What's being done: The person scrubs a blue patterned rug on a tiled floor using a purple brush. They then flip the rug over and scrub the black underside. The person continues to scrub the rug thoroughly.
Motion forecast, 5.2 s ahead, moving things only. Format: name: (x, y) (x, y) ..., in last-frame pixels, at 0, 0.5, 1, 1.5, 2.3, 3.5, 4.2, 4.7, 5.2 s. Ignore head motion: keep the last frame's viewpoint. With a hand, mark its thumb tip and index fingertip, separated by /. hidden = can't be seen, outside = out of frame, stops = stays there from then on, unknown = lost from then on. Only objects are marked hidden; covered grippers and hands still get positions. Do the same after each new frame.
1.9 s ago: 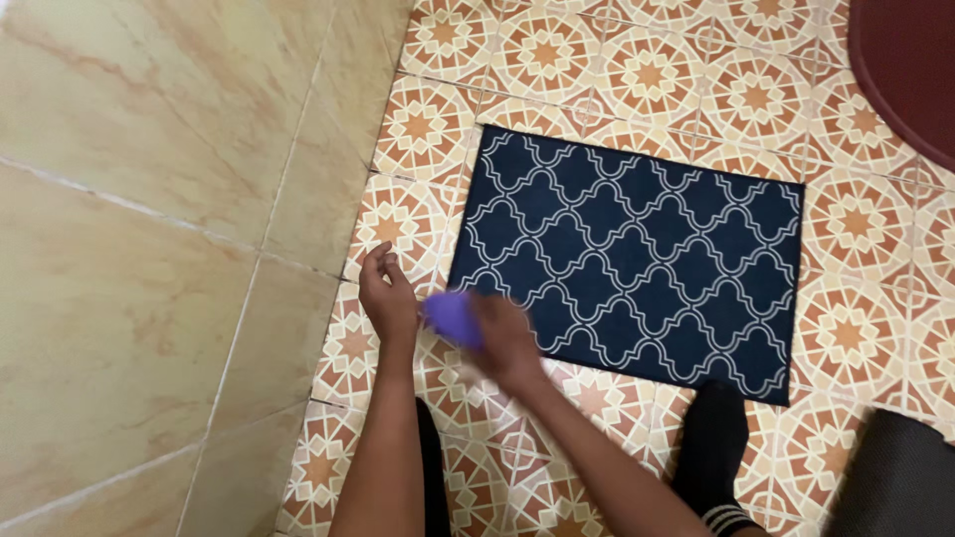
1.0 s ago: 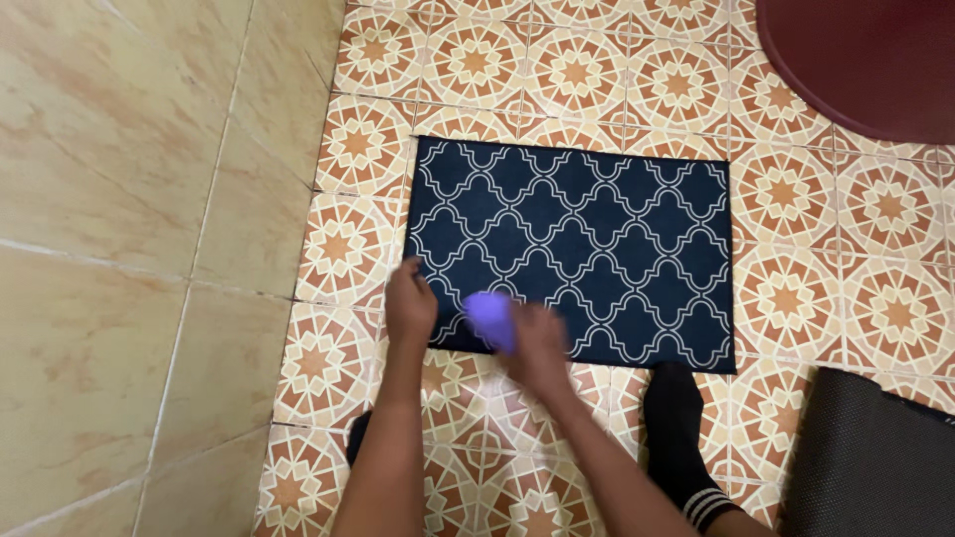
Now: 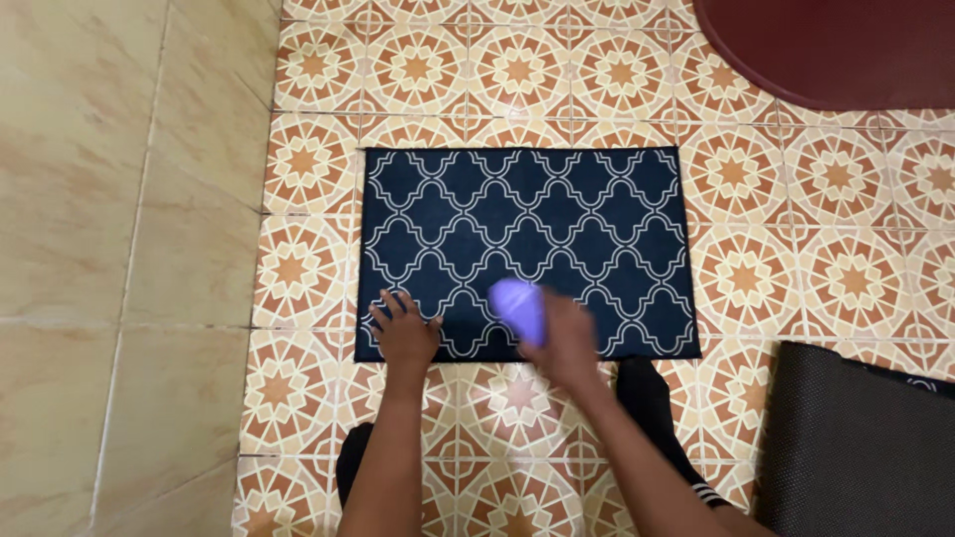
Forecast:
purple scrub brush: (522, 313) (504, 330) (628, 268) (493, 347) (478, 342) (532, 317) (667, 302) (651, 323) (632, 304)
blue patterned rug: (525, 251) (525, 251) (525, 251) (525, 251) (525, 251) (525, 251) (521, 259) (474, 301) (487, 289)
left hand: (442, 319)/(399, 290) (454, 343)/(405, 290) (453, 344)/(405, 290) (454, 340)/(403, 287) (446, 337)/(403, 287) (488, 364)/(496, 347) (491, 361)/(494, 356) (482, 402)/(478, 393) (489, 394)/(485, 391)
right hand: (524, 346)/(534, 293) (517, 359)/(513, 312) (611, 297)/(655, 251) (506, 379)/(502, 317) (489, 376)/(486, 313) (526, 332)/(555, 304) (649, 311)/(673, 302) (623, 329)/(671, 325) (611, 317)/(658, 302)

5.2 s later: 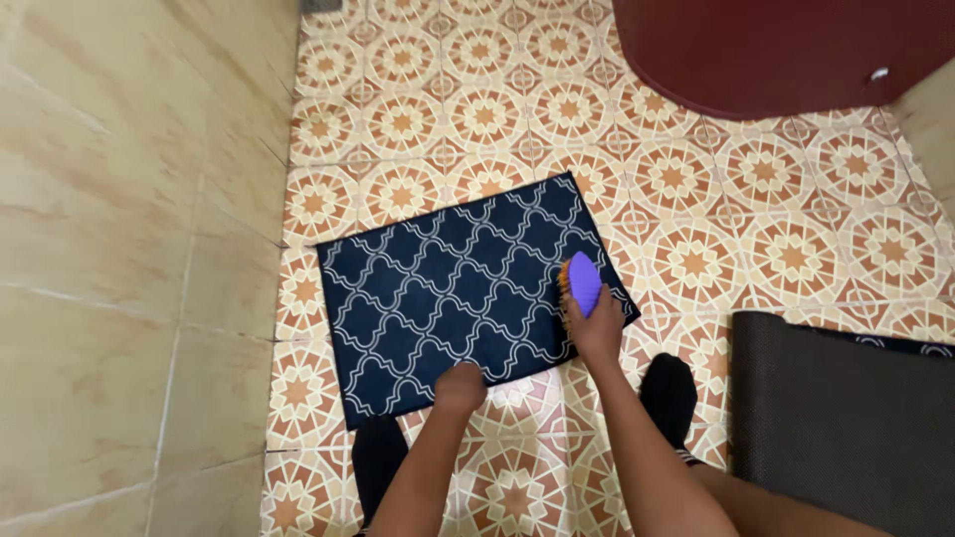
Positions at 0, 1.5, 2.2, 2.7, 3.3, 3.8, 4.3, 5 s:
purple scrub brush: (583, 286) (517, 303) (608, 263) (524, 271) (506, 293) (587, 271) (636, 283) (581, 283)
left hand: (475, 385)/(473, 384) (472, 358)/(477, 328) (485, 385)/(497, 330) (476, 363)/(489, 329) (459, 358)/(464, 317) (469, 355)/(470, 324) (456, 357)/(470, 321) (464, 357)/(471, 321)
right hand: (567, 299)/(605, 283) (510, 316)/(533, 295) (594, 274)/(628, 258) (516, 283)/(541, 263) (503, 311)/(521, 281) (577, 279)/(594, 268) (620, 286)/(655, 281) (574, 299)/(594, 278)

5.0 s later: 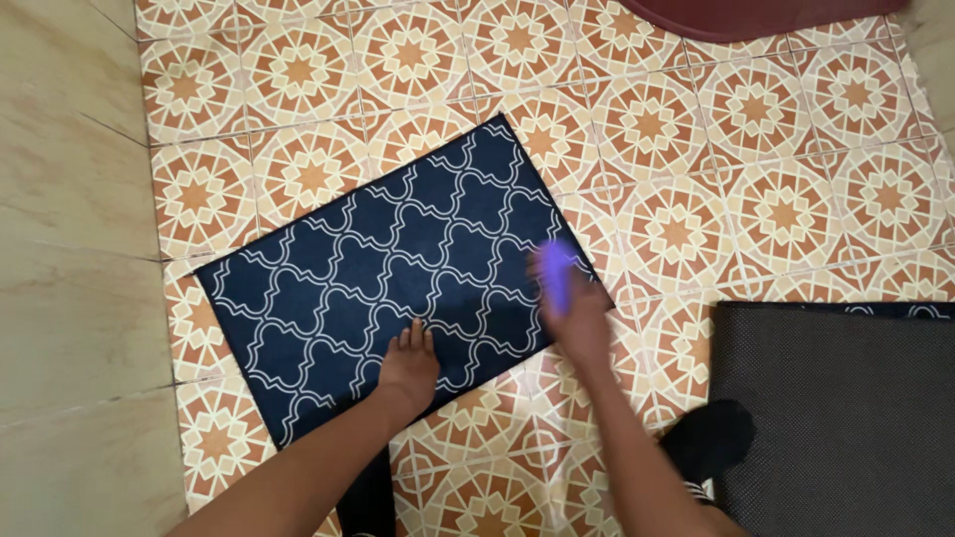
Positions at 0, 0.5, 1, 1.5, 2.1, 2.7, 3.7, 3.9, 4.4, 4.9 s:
purple scrub brush: (555, 279) (483, 283) (651, 266) (473, 292) (490, 273) (641, 236) (561, 236) (440, 267) (586, 212) (417, 273)
left hand: (422, 376)/(426, 329) (425, 366)/(434, 318) (422, 360)/(436, 317) (432, 345)/(435, 313) (428, 358)/(437, 312) (417, 367)/(439, 316) (430, 347)/(433, 317) (421, 347)/(422, 299) (422, 349)/(425, 302) (418, 356)/(422, 310)
right hand: (548, 301)/(570, 270) (479, 307)/(502, 267) (631, 269)/(672, 261) (470, 308)/(488, 270) (483, 287)/(508, 253) (610, 242)/(653, 229) (544, 247)/(581, 227) (436, 293)/(459, 250) (558, 218)/(599, 203) (416, 300)/(428, 256)

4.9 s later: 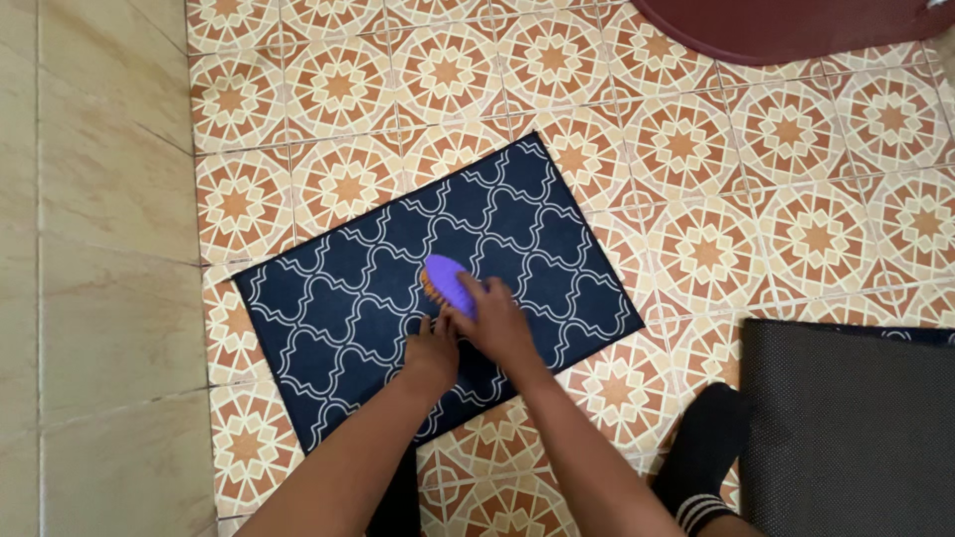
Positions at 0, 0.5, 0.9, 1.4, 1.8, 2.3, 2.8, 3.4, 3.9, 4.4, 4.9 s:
purple scrub brush: (451, 288) (613, 252) (536, 284) (510, 281) (617, 269) (461, 304) (658, 276) (615, 299) (468, 329) (673, 287) (478, 337)
left hand: (446, 369)/(451, 323) (447, 366)/(454, 318) (445, 365)/(451, 324) (447, 376)/(452, 327) (441, 381)/(452, 322) (436, 382)/(454, 323) (434, 384)/(453, 326) (431, 383)/(452, 327) (422, 398)/(432, 332) (428, 363)/(429, 363) (397, 329)/(396, 319)
right hand: (450, 314)/(462, 271) (587, 266)/(639, 247) (530, 309)/(554, 271) (504, 308)/(524, 267) (600, 284)/(634, 259) (466, 330)/(484, 288) (640, 288)/(683, 276) (602, 312)/(636, 288) (467, 352)/(486, 314) (650, 293)/(696, 283) (475, 362)/(494, 319)

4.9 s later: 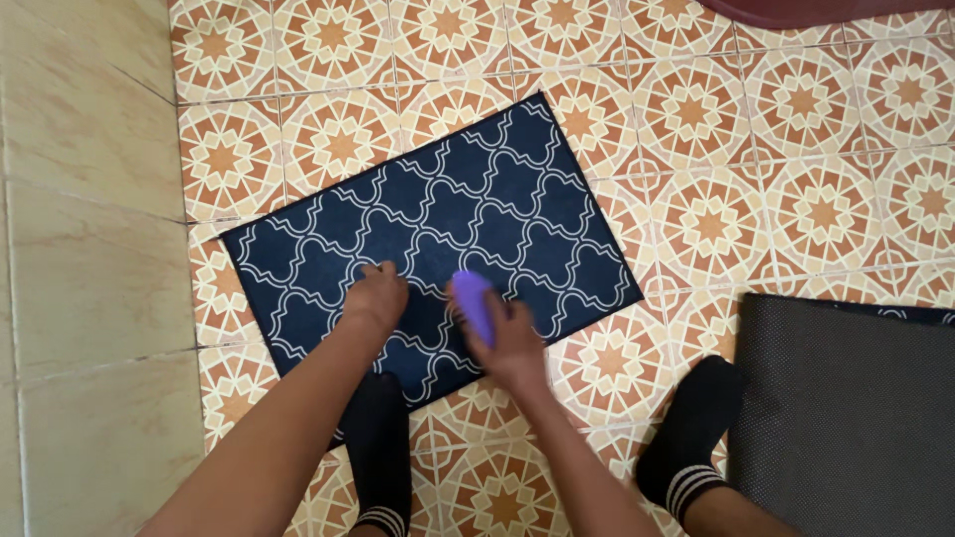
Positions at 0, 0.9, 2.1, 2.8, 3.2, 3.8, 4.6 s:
purple scrub brush: (475, 307) (498, 295) (660, 253) (597, 275) (546, 263) (676, 263) (655, 245)
left hand: (392, 297)/(391, 287) (404, 324)/(429, 297) (430, 343)/(436, 299) (427, 347)/(448, 306) stops
right hand: (471, 332)/(492, 289) (493, 315)/(517, 276) (632, 257)/(681, 246) (581, 292)/(616, 259) (530, 283)/(562, 258) (653, 266)/(701, 258) (633, 246)/(679, 238)

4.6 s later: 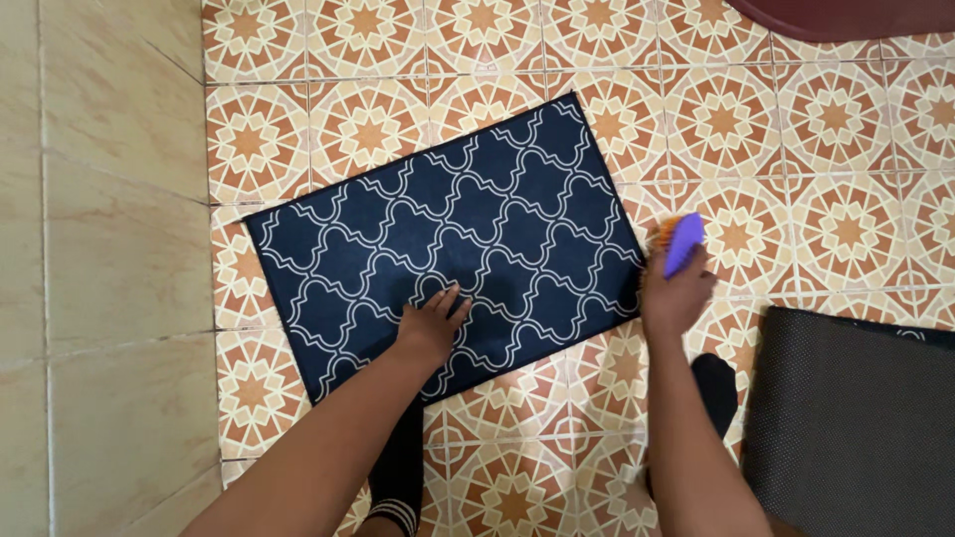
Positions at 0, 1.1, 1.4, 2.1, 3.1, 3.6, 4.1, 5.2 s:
purple scrub brush: (680, 248) (528, 266) (548, 274) (470, 272) (536, 240) (536, 227) (613, 198) (599, 233)
left hand: (441, 337)/(469, 300) (440, 341)/(464, 300) (440, 339)/(466, 301) (445, 335)/(465, 303) (444, 334)/(468, 299) (430, 326)/(445, 281) stops
right hand: (658, 248)/(704, 242) (521, 286)/(548, 252) (542, 296)/(563, 261) (467, 291)/(489, 253) (532, 255)/(547, 230) (523, 251)/(553, 219) (594, 205)/(632, 190) (576, 250)/(620, 227)

